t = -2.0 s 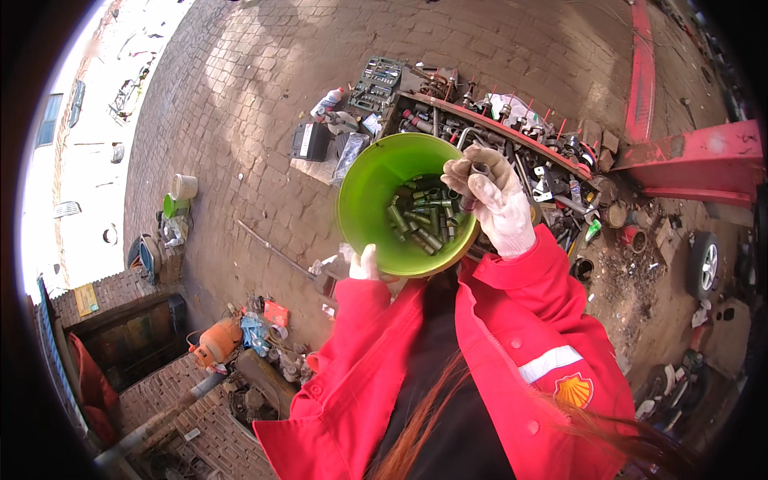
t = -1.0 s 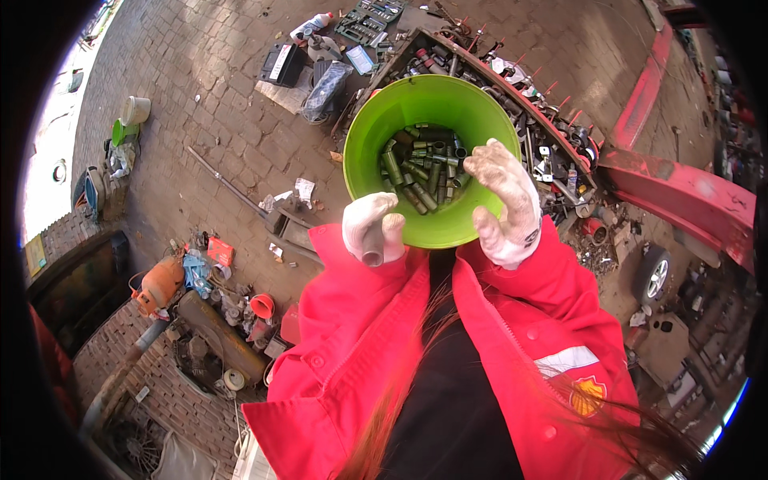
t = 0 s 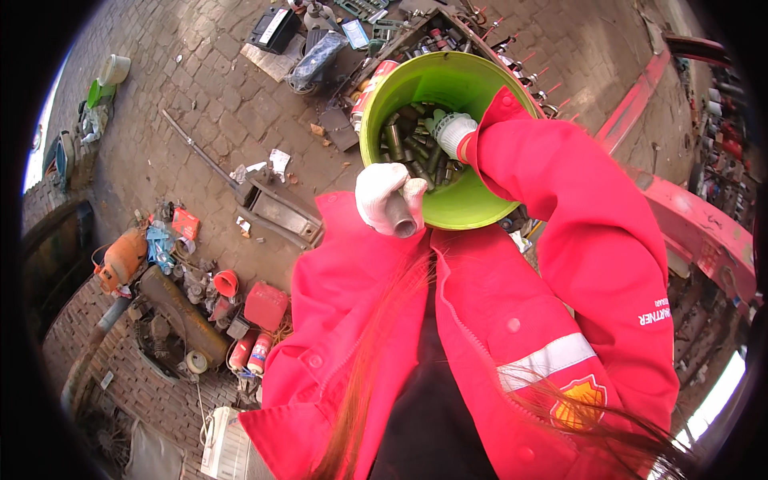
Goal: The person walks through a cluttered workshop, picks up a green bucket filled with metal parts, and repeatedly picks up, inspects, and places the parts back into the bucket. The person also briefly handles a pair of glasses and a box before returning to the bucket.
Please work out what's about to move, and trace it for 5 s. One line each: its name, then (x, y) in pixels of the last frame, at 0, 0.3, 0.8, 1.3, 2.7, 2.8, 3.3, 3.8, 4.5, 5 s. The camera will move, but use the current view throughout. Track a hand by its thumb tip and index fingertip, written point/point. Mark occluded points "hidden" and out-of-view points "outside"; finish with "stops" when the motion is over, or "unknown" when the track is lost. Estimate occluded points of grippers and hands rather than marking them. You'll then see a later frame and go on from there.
long hollow steel socket: (400, 215) (407, 211) (403, 209) (386, 205) (376, 188) (379, 186) (382, 191) (384, 204) stops
short silver socket: hidden hidden (448, 137) (552, 119) (473, 110) (472, 110) hidden hidden hidden hidden
left hand: (414, 178)/(399, 175) (422, 174)/(410, 180) (414, 173)/(401, 171) (398, 171)/(390, 163) (386, 165)/(377, 163) (391, 164)/(382, 162) (409, 174)/(398, 162) (428, 189)/(407, 160) (417, 184)/(402, 162) (419, 183)/(402, 163)
right hand: (457, 152)/(433, 125) (451, 145)/(438, 123) (451, 141)/(448, 127) (564, 132)/(558, 110) (466, 121)/(478, 108) (469, 122)/(476, 110) (557, 93)/(558, 78) (441, 140)/(420, 126) (408, 147)/(416, 136) (420, 130)/(415, 117)

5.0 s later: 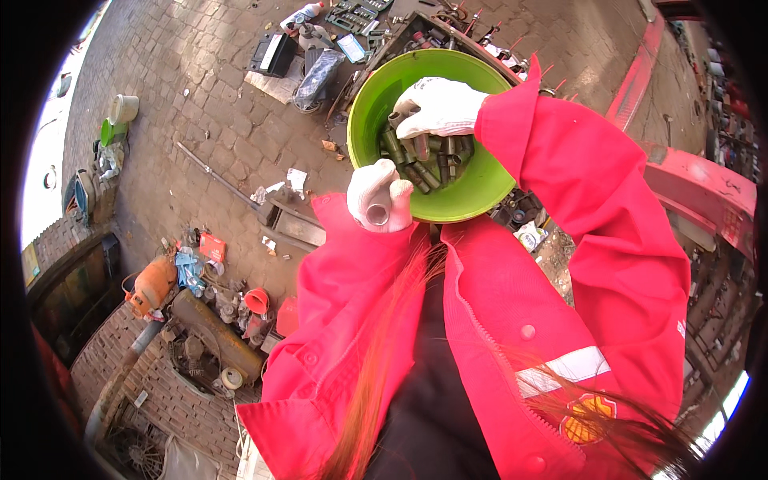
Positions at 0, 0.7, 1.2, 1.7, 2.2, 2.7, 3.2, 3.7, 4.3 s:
long hollow steel socket: (378, 209) (368, 173) (372, 167) (370, 172) (367, 173) (372, 167) (378, 167) stops
long worn silver socket: (402, 119) (420, 128) (432, 114) (461, 110) (467, 130) (444, 137) (450, 134) (448, 138) (444, 141)
left hand: (410, 183)/(390, 166) (399, 169)/(395, 131) (407, 162)/(382, 128) (400, 163)/(369, 134) (398, 164)/(366, 135) (402, 162)/(374, 133) (409, 164)/(377, 129) (409, 167)/(386, 135) (410, 166)/(386, 134)
right hand: (406, 133)/(403, 120) (440, 128)/(418, 114) (463, 106)/(425, 86) (483, 111)/(462, 79) (490, 131)/(465, 96) (435, 140)/(414, 123) (439, 129)/(425, 129) (439, 139)/(421, 140) (441, 149)/(416, 149)

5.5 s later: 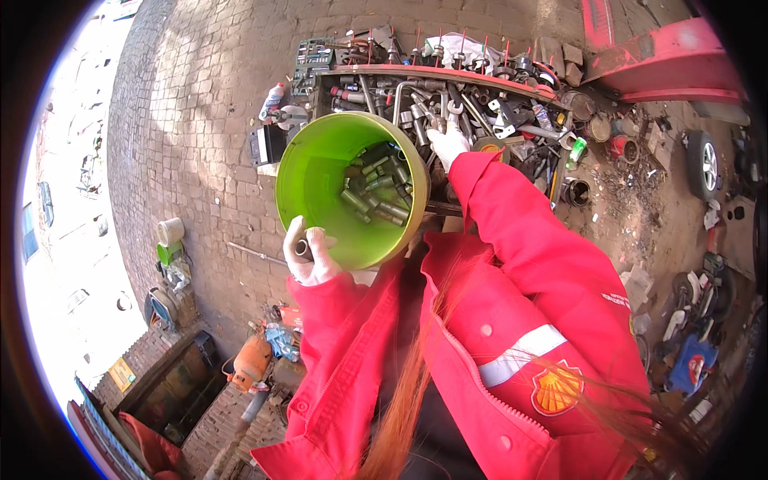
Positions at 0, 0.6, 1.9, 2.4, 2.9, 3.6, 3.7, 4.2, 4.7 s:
long hollow steel socket: (304, 250) hidden (331, 231) (328, 232) (312, 239) (289, 249) stops
long brownish steel socket: hidden hidden (328, 216) (325, 218) (309, 224) (288, 234) stops
left hand: (313, 233)/(297, 221) (332, 217)/(319, 200) (346, 212)/(336, 201) (344, 210)/(334, 205) (344, 215)/(331, 204) (288, 230)/(288, 217) stops
right hand: (428, 129)/(436, 120) (309, 238)/(293, 224) (273, 285)/(264, 246) (276, 301)/(269, 260) (289, 321)/(282, 281) (355, 192)/(350, 182) (367, 194)/(361, 187) (359, 200)/(363, 189) (365, 203)/(369, 188)

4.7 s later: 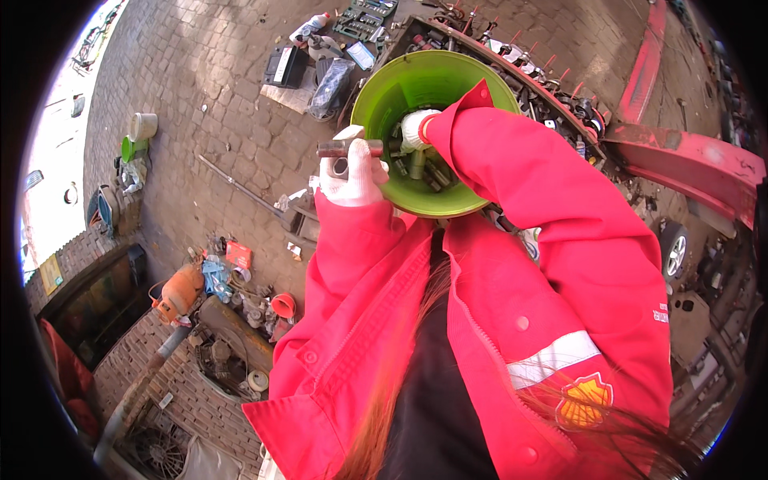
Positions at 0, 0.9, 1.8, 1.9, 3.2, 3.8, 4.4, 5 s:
long hollow steel socket: (341, 167) (322, 161) (334, 166) (338, 166) (386, 155) (370, 156) (350, 156) (338, 157)
long brownish steel socket: (349, 149) (332, 145) (347, 149) (349, 148) (383, 132) (368, 135) (360, 140) (351, 141)
wide silver socket: hidden (582, 124) (489, 123) (494, 123) hidden hidden hidden hidden
large black socket: hidden hidden hidden hidden hidden (419, 121) (475, 156) (590, 126)
left hand: (353, 141)/(352, 129) (330, 135)/(346, 130) (352, 142)/(349, 133) (358, 141)/(353, 133) (406, 136)/(400, 133) (386, 134)/(384, 127) (366, 131)/(367, 128) (355, 133)/(355, 128)
right hand: (407, 155)/(413, 143) (602, 91)/(586, 101) (490, 123)/(491, 120) (493, 124)/(495, 118) (438, 114)/(443, 106) (434, 135)/(447, 122) (493, 167)/(451, 149) (602, 146)/(577, 108)

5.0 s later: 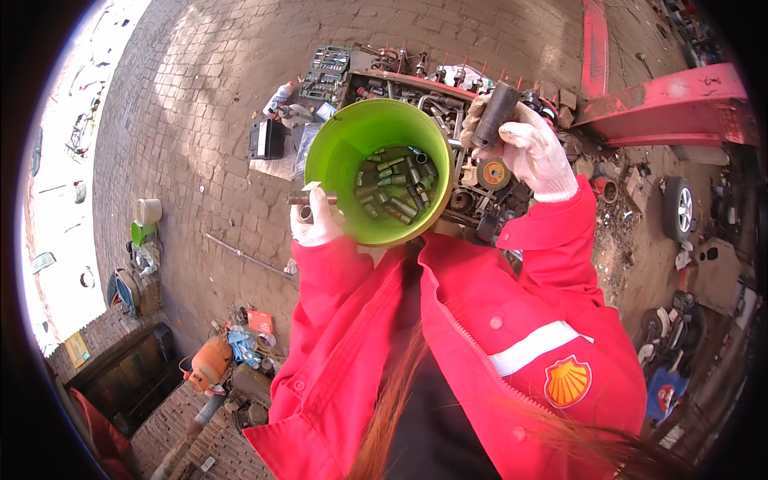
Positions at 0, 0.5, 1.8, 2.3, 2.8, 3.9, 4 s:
large black socket: (494, 116) (481, 143) hidden hidden hidden hidden hidden
thick chrome socket: hidden (450, 142) (445, 144) (437, 151) (435, 136) hidden hidden
right hand: (508, 130)/(480, 105) (469, 141)/(469, 142) (457, 142)/(452, 148) (435, 160)/(433, 166) (434, 141)/(442, 132) (370, 162)/(366, 156) (371, 165)/(371, 161)

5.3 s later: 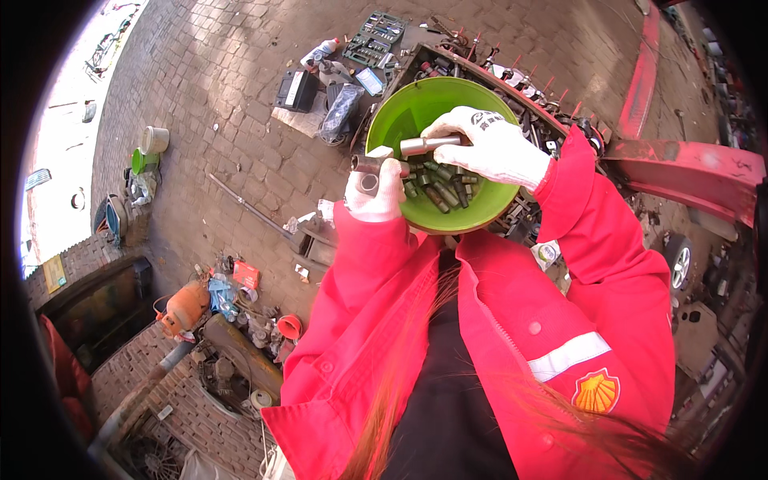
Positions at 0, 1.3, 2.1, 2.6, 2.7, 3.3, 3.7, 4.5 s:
long hollow steel socket: (368, 184) (374, 176) (367, 189) (361, 197) (361, 198) (361, 198) (360, 197) (372, 192)
long brownish steel socket: (378, 166) (377, 159) (374, 173) (362, 178) (363, 180) (361, 181) (362, 180) (372, 174)
slim shiny chrome socket: (430, 144) (452, 162) (578, 149) (484, 119) (475, 114) hidden hidden hidden
left hand: (388, 161)/(384, 152) (397, 159)/(389, 149) (388, 170)/(378, 158) (381, 178)/(370, 165) (381, 179)/(370, 165) (380, 181)/(369, 166) (378, 177)/(367, 165) (388, 170)/(376, 156)
right hand: (441, 157)/(432, 138) (460, 146)/(436, 146) (588, 121)/(579, 141) (481, 111)/(479, 111) (476, 108)/(475, 107) (513, 105)/(504, 102) (513, 118)/(503, 115) (539, 110)/(525, 96)

